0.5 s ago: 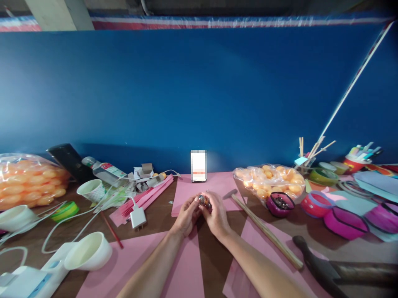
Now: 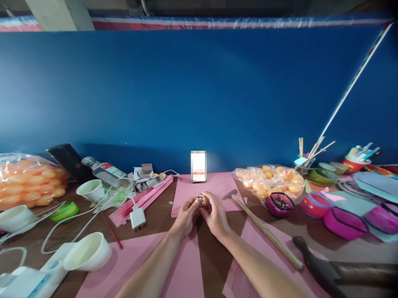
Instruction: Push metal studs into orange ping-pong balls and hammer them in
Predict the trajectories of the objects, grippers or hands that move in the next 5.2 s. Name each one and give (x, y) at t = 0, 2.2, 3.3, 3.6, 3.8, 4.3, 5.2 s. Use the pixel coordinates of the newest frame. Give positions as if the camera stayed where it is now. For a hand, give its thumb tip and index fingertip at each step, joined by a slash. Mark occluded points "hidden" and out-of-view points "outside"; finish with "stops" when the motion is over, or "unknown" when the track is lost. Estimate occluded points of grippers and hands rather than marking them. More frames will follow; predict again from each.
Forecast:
left hand: (200, 200)/(204, 197) (194, 197)/(197, 197) (194, 197)/(197, 196) (193, 198)/(195, 196) (194, 197)/(197, 195) (193, 195)/(198, 195) (193, 195)/(197, 191)
right hand: (203, 206)/(203, 194) (179, 250)/(170, 246) (136, 286)/(126, 274) (198, 211)/(192, 204) (222, 197)/(219, 193) (221, 202)/(217, 199) (219, 202)/(218, 204)

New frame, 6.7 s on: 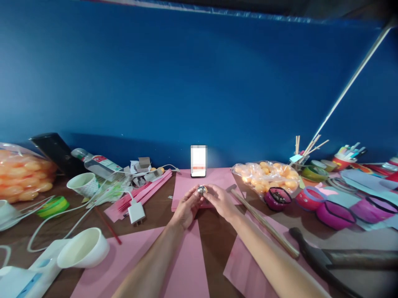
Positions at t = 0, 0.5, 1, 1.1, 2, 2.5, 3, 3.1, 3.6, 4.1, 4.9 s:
left hand: (199, 194)/(198, 186) (199, 194)/(200, 188) (199, 193)/(200, 187) (199, 193)/(200, 185) (202, 195)/(206, 191) (189, 187)/(197, 188) (191, 189)/(195, 187) (192, 189)/(196, 187) (194, 191)/(195, 188) (197, 192)/(197, 190) (198, 192)/(197, 186)
right hand: (206, 193)/(202, 186) (206, 194)/(203, 187) (208, 193)/(204, 187) (208, 193)/(203, 187) (208, 194)/(205, 187) (223, 180)/(220, 177) (228, 199)/(220, 197) (227, 199)/(221, 198) (220, 193)/(218, 192) (213, 193)/(210, 192) (211, 193)/(208, 193)

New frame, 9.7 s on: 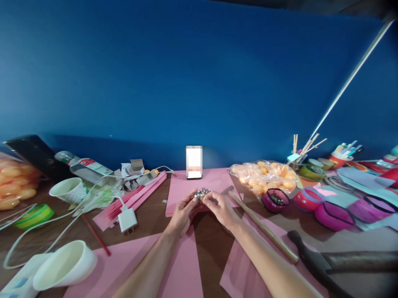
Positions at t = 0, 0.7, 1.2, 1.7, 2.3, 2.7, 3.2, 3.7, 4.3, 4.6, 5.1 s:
left hand: (197, 199)/(197, 188) (198, 198)/(198, 187) (198, 198)/(198, 187) (198, 199)/(197, 187) (199, 199)/(198, 189) (199, 200)/(199, 189) (199, 200)/(198, 189) (199, 200)/(199, 189) (200, 200)/(200, 189) (198, 198)/(199, 189) (200, 199)/(204, 194)
right hand: (205, 199)/(204, 203) (205, 198)/(205, 203) (205, 199)/(204, 203) (205, 200)/(205, 203) (204, 199)/(205, 203) (204, 200)/(205, 203) (204, 200)/(205, 197) (204, 200)/(205, 197) (206, 197)/(205, 196) (205, 195)/(206, 195) (211, 194)/(208, 191)

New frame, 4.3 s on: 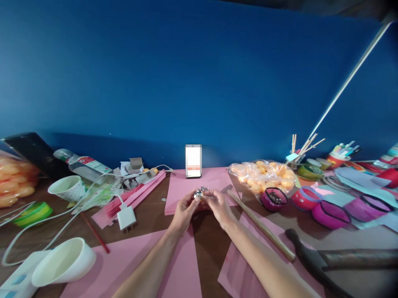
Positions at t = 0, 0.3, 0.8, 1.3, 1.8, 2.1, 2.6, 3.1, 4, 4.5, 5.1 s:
small hammer with light wooden handle: (257, 221) (257, 221) (257, 221) (257, 221) (253, 214) (235, 213) (229, 224) (231, 218) (230, 220) stops
left hand: (198, 198)/(198, 187) (197, 196)/(198, 188) (198, 198)/(203, 192) (198, 199)/(200, 192) (201, 202)/(198, 190) (201, 201)/(198, 191) (201, 201)/(200, 193) (201, 200)/(199, 190) (200, 199)/(199, 193) (202, 202)/(200, 192) (201, 201)/(200, 197)
right hand: (204, 195)/(204, 195) (204, 193)/(205, 194) (209, 192)/(207, 189) (191, 238)/(185, 227) (257, 216)/(249, 209) (243, 221)/(233, 209) (238, 228)/(225, 214) (239, 223)/(227, 214) (237, 225)/(227, 213) stops

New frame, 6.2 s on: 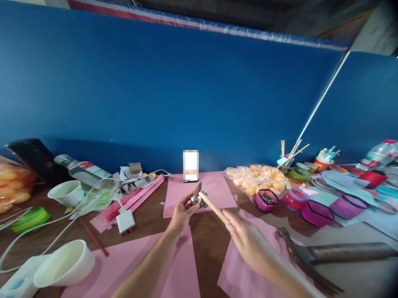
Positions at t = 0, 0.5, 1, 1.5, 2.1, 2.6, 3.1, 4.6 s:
small hammer with light wooden handle: (225, 219) (225, 220) (226, 218) (226, 217) (228, 219) (228, 219) (228, 220) (235, 204)
right hand: (233, 225)/(222, 214) (233, 227)/(222, 215) (234, 228)/(224, 215) (234, 227)/(225, 214) (236, 229)/(226, 214) (235, 229)/(226, 212) (236, 229)/(227, 213) (242, 212)/(235, 199)

